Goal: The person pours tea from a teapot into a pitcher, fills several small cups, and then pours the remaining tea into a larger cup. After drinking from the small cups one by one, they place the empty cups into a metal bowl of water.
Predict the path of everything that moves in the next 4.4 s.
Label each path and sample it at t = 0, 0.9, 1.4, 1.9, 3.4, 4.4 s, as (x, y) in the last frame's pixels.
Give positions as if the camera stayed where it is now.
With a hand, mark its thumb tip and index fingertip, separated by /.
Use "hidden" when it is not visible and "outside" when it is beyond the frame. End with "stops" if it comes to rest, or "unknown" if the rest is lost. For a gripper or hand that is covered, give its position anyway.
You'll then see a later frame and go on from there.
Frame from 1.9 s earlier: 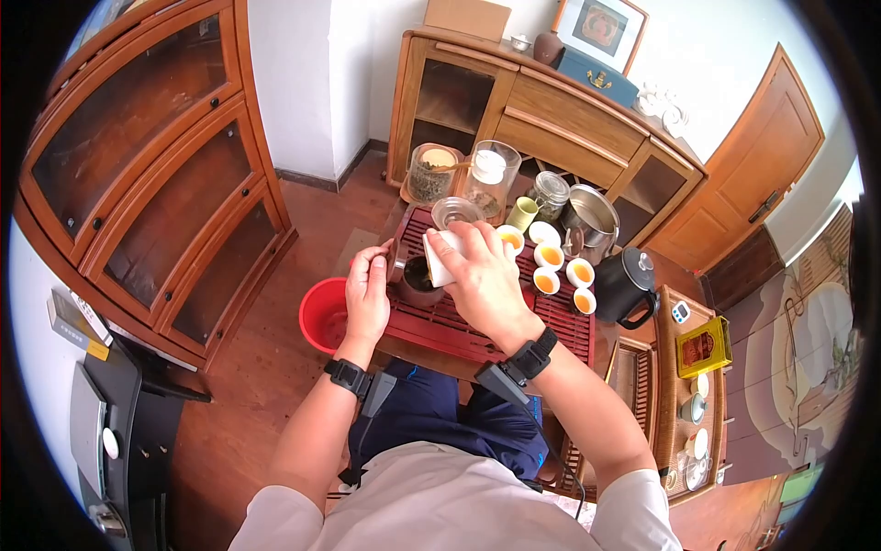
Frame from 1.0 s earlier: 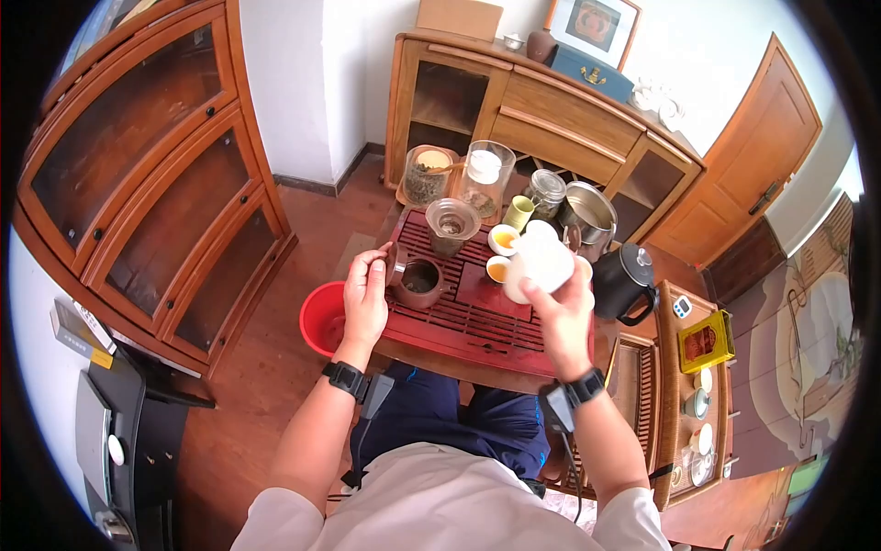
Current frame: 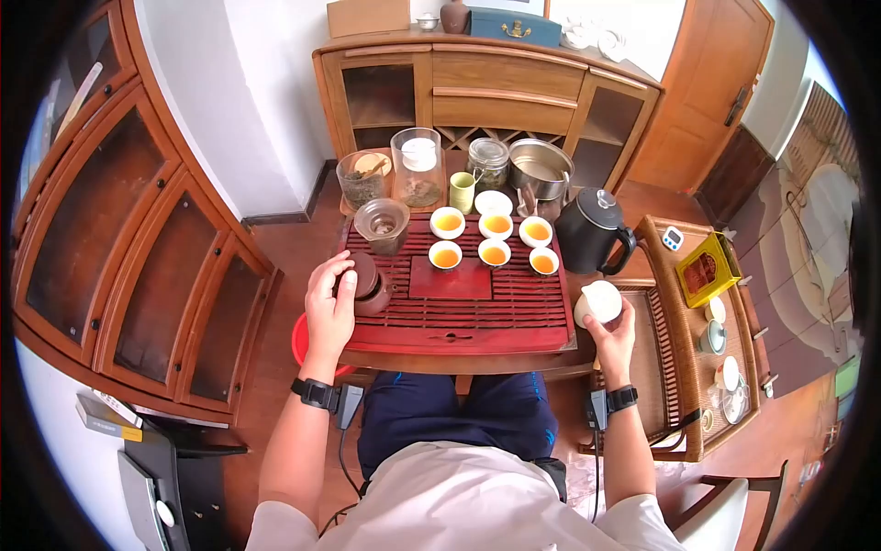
left hand: (353, 273)/(350, 264) (329, 261)/(338, 257) (354, 275)/(351, 268) (361, 276)/(356, 269) (386, 306)/(358, 269) (384, 305)/(355, 272)
right hand: (587, 317)/(614, 295) (610, 321)/(639, 299) (607, 325)/(634, 306) (601, 331)/(629, 313) (595, 332)/(628, 314) (385, 256)/(404, 185)

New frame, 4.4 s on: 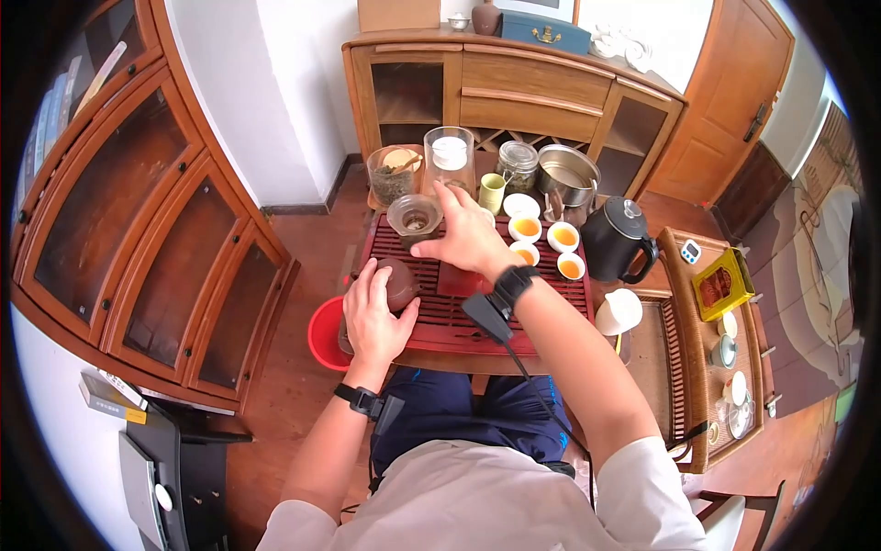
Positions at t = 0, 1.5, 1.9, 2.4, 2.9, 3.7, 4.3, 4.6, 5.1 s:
brown clay teapot: (396, 287) hidden (396, 286) (394, 286) (404, 291) (513, 264) (608, 256) (623, 258) (641, 263)
brown clay teapot lid: (396, 280) hidden (396, 279) (396, 279) (398, 284) (507, 251) hidden hidden hidden
right hand: (417, 252)/(439, 183) (410, 255)/(411, 195) (408, 250)/(413, 191) (503, 307)/(517, 244) (636, 350)/(659, 331) (628, 364)/(646, 350) (628, 366)/(646, 353) stops

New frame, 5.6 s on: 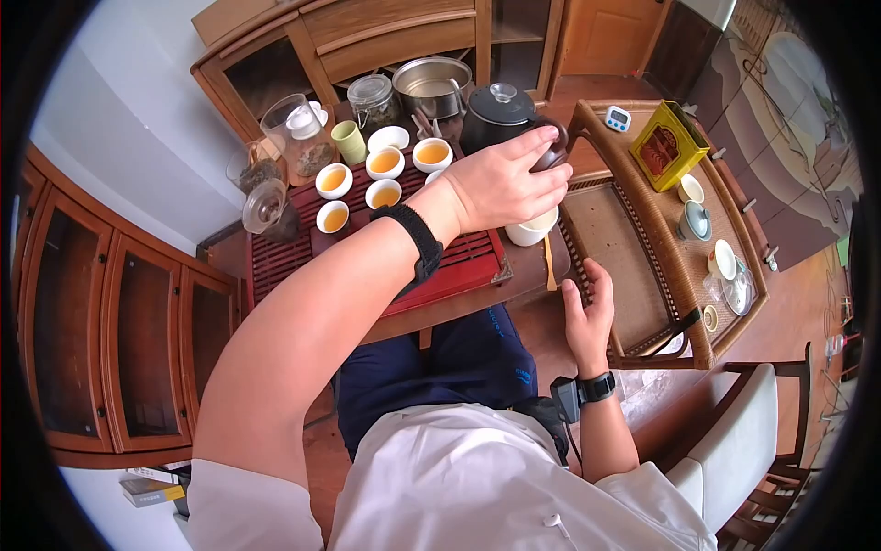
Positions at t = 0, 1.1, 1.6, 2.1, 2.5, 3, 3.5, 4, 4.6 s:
white ceramic pitcher: (531, 227) (531, 227) (531, 227) (531, 227) (531, 227) (522, 227) (517, 228) (518, 219) (360, 251)
brown clay teapot: (545, 149) (551, 152) (551, 144) (557, 139) (553, 140) (539, 142) (533, 145) (525, 128) (322, 174)
left hand: (537, 194)/(557, 182) (539, 199)/(571, 191) (545, 190)/(597, 195) (550, 188)/(608, 197) (549, 189)/(606, 196) (535, 190)/(593, 191) (530, 194)/(583, 195) (520, 177)/(582, 177) (332, 220)/(378, 202)

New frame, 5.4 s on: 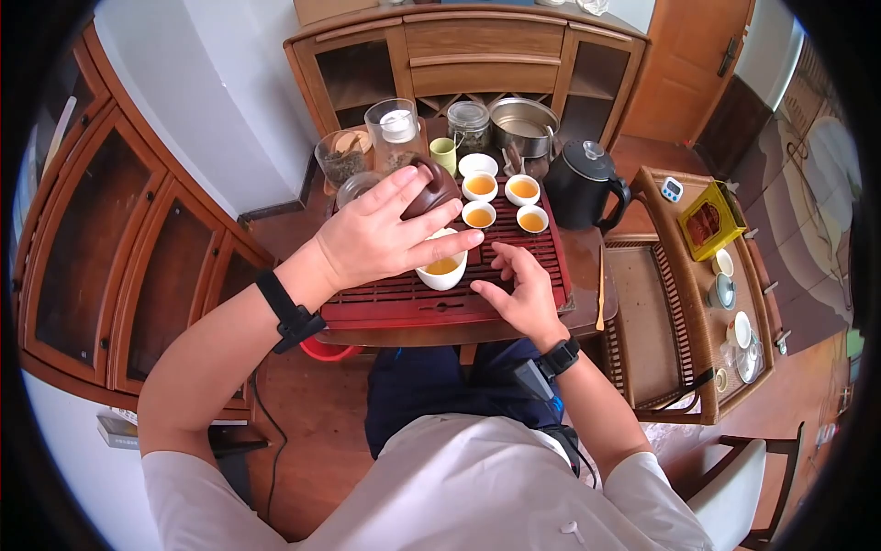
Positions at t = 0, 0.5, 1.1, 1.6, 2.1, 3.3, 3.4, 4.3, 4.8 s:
left hand: (430, 237)/(470, 234) (435, 239)/(477, 237) (436, 235)/(481, 236) (428, 230)/(472, 230) (426, 239)/(465, 234) (431, 234)/(460, 219) (436, 238)/(466, 223) (424, 229)/(469, 228) (421, 231)/(453, 214)

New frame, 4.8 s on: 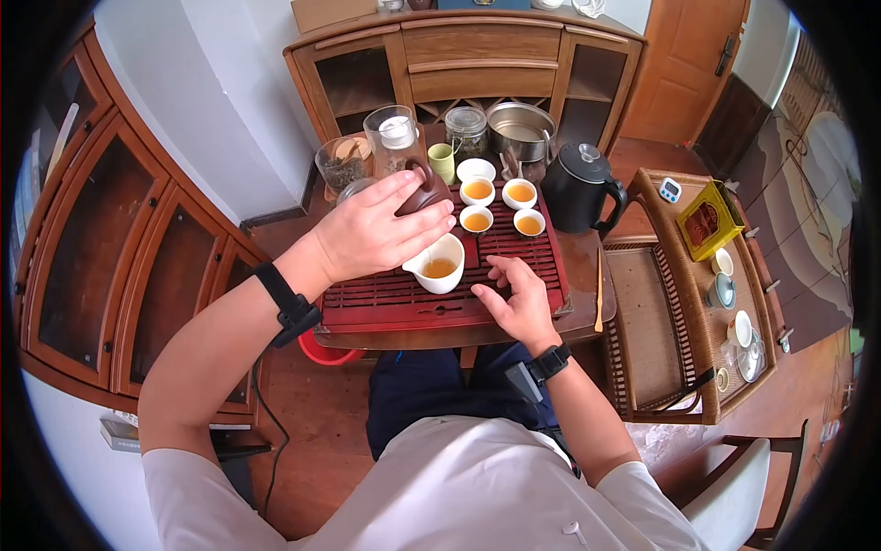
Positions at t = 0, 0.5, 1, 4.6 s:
brown clay teapot: (421, 191) (423, 191) (427, 195) (440, 200)
left hand: (418, 235)/(449, 218) (419, 236)/(449, 219) (420, 240)/(450, 223) (431, 243)/(470, 237)

